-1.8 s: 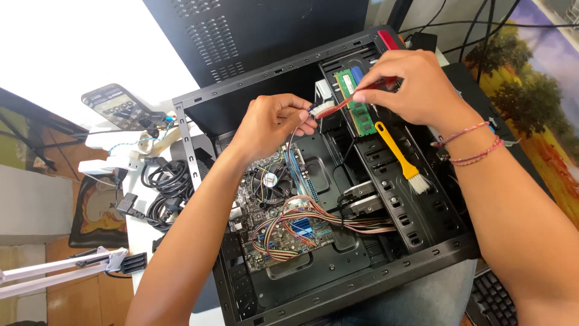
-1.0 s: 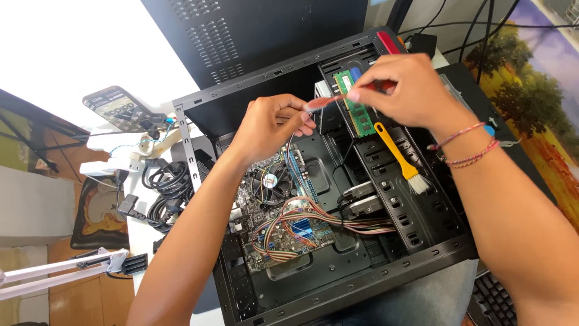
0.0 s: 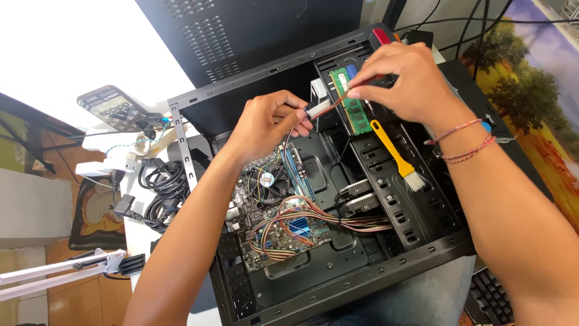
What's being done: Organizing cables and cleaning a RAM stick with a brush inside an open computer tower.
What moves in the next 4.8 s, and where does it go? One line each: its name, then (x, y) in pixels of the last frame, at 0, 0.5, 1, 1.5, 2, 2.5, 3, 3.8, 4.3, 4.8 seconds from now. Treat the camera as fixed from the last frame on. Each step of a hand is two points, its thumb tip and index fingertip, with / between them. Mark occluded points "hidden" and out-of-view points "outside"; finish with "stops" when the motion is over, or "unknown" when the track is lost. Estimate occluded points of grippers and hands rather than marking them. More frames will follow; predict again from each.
left hand: (301, 110)/(306, 109) (303, 112)/(302, 113) (302, 111)/(302, 106) (301, 113)/(303, 105) (311, 122)/(310, 103) (308, 120)/(303, 90) (309, 121)/(303, 88) (309, 118)/(304, 86) (308, 117)/(307, 109) (308, 118)/(306, 108)
right hand: (353, 98)/(356, 85) (354, 92)/(359, 84) (348, 88)/(351, 82) (347, 90)/(352, 87) (351, 101)/(356, 94) (347, 101)/(354, 95) (352, 100)/(360, 91) (359, 102)/(365, 89) (356, 100)/(361, 87) (347, 106)/(354, 98)

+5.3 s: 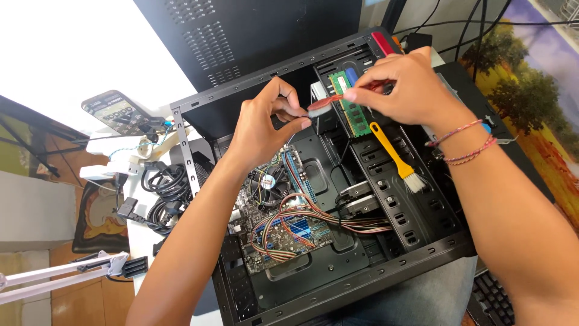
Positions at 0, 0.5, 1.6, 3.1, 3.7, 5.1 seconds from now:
red toothbrush: (347, 94) (359, 80) (319, 97) (345, 97) (346, 96) (340, 102)
bunch of thin wires with black connectors: (292, 134) (297, 132) (298, 128) (302, 129) (303, 130) (299, 131)
left hand: (309, 121)/(291, 104) (308, 119)/(298, 98) (307, 117)/(306, 105) (307, 113)/(308, 107) (307, 113)/(309, 109) (307, 115)/(302, 99)
right hand: (349, 102)/(361, 98) (360, 86)/(375, 83) (320, 107)/(326, 113) (346, 103)/(353, 102) (347, 102)/(356, 101) (341, 107)/(348, 100)

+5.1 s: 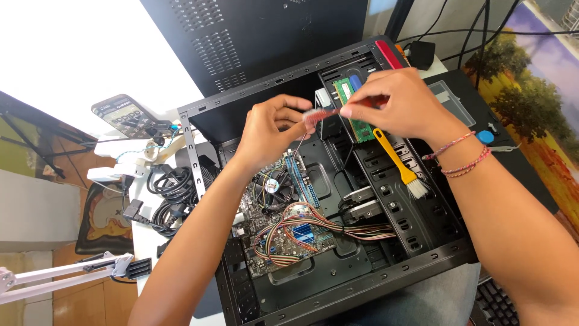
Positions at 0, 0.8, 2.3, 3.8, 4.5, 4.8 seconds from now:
red toothbrush: (344, 110) (344, 114) (347, 110) (370, 76) stops
yellow brush with white bristles: (399, 164) (399, 164) (399, 164) (405, 164) (337, 108) (338, 108)
left hand: (311, 122)/(307, 106) (311, 124)/(312, 110) (311, 123)/(294, 109) (311, 133)/(313, 124) (309, 132)/(319, 122) (308, 132)/(318, 121)
right hand: (346, 115)/(352, 107) (345, 120)/(353, 112) (350, 114)/(364, 121) (396, 156)/(403, 141) (340, 110)/(335, 107) (339, 111)/(333, 107)

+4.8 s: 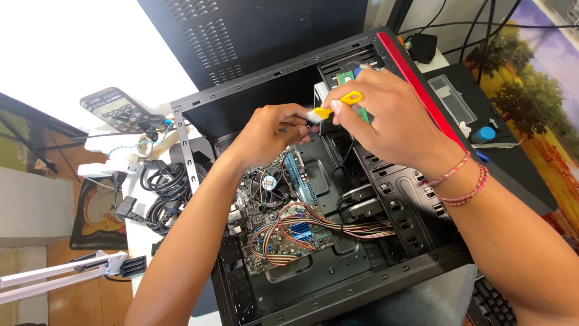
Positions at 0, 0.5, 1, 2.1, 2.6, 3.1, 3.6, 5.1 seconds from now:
yellow brush with white bristles: (335, 107) (333, 109) (324, 116) (326, 116) (329, 114) (329, 115) (327, 119) (348, 92)
bunch of thin wires with black connectors: (299, 139) (299, 137) (296, 135) (295, 135) (296, 134) (296, 135) (296, 136) (291, 148)
left hand: (304, 130)/(315, 119) (297, 131)/(313, 115) (295, 126)/(312, 111) (292, 125)/(306, 108) (293, 126)/(308, 108) (292, 126)/(308, 109) (293, 125)/(308, 107) (305, 136)/(310, 106)
right hand: (336, 109)/(330, 105) (336, 110)/(334, 109) (330, 122)/(322, 116) (330, 122)/(328, 117) (333, 118)/(328, 112) (333, 119)/(330, 114) (331, 124)/(325, 118) (351, 82)/(345, 86)

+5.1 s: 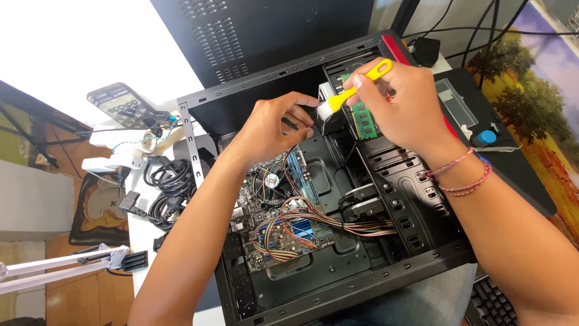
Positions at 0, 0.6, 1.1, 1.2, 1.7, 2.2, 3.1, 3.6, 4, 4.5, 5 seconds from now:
yellow brush with white bristles: (354, 90) (341, 103) (339, 103) (338, 106) (338, 107) (340, 107) (342, 103) (340, 104) (344, 95) (333, 110) (339, 104)
bunch of thin wires with black connectors: (295, 145) (296, 145) (296, 145) (296, 144) (295, 143) (298, 141) (298, 135) (297, 132) (295, 131) (299, 132) (299, 132)
left hand: (309, 133)/(315, 104) (308, 133)/(309, 94) (307, 135)/(308, 89) (307, 133)/(308, 88) (306, 134)/(305, 88) (307, 129)/(303, 89) (304, 121)/(296, 86) (301, 116)/(294, 86) (299, 114)/(301, 93) (301, 118)/(308, 113) (300, 116)/(307, 114)
right hand: (357, 79)/(350, 84) (344, 97)/(336, 101) (344, 99)/(336, 98) (343, 103)/(332, 102) (343, 104)/(332, 105) (343, 105)/(333, 106) (347, 103)/(336, 99) (345, 105)/(337, 100) (349, 97)/(339, 90) (339, 115)/(332, 109) (343, 107)/(333, 99)

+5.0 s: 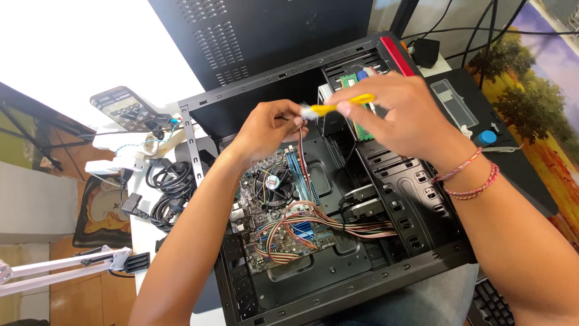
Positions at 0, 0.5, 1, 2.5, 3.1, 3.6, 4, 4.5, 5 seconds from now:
yellow brush with white bristles: (337, 106) (336, 104) (333, 110) (333, 106) (328, 114) (333, 106) (334, 106) (340, 99) (338, 99)
bunch of thin wires with black connectors: (299, 134) (299, 133) (296, 132) (294, 134) (294, 133) (294, 134) (291, 137) (293, 140) (291, 143)
left hand: (300, 118)/(307, 116) (298, 120)/(306, 116) (296, 119)/(304, 116) (298, 119)/(305, 111) (299, 115)/(305, 115) (298, 119)/(302, 112) (302, 125)/(299, 111) (306, 130)/(299, 106) (304, 133)/(301, 103)
right hand: (342, 108)/(332, 101) (342, 107)/(332, 101) (338, 118)/(328, 111) (339, 111)/(329, 105) (333, 120)/(323, 113) (335, 110)/(329, 105) (336, 107)/(331, 102) (343, 95)/(335, 96) (340, 96)/(335, 95)

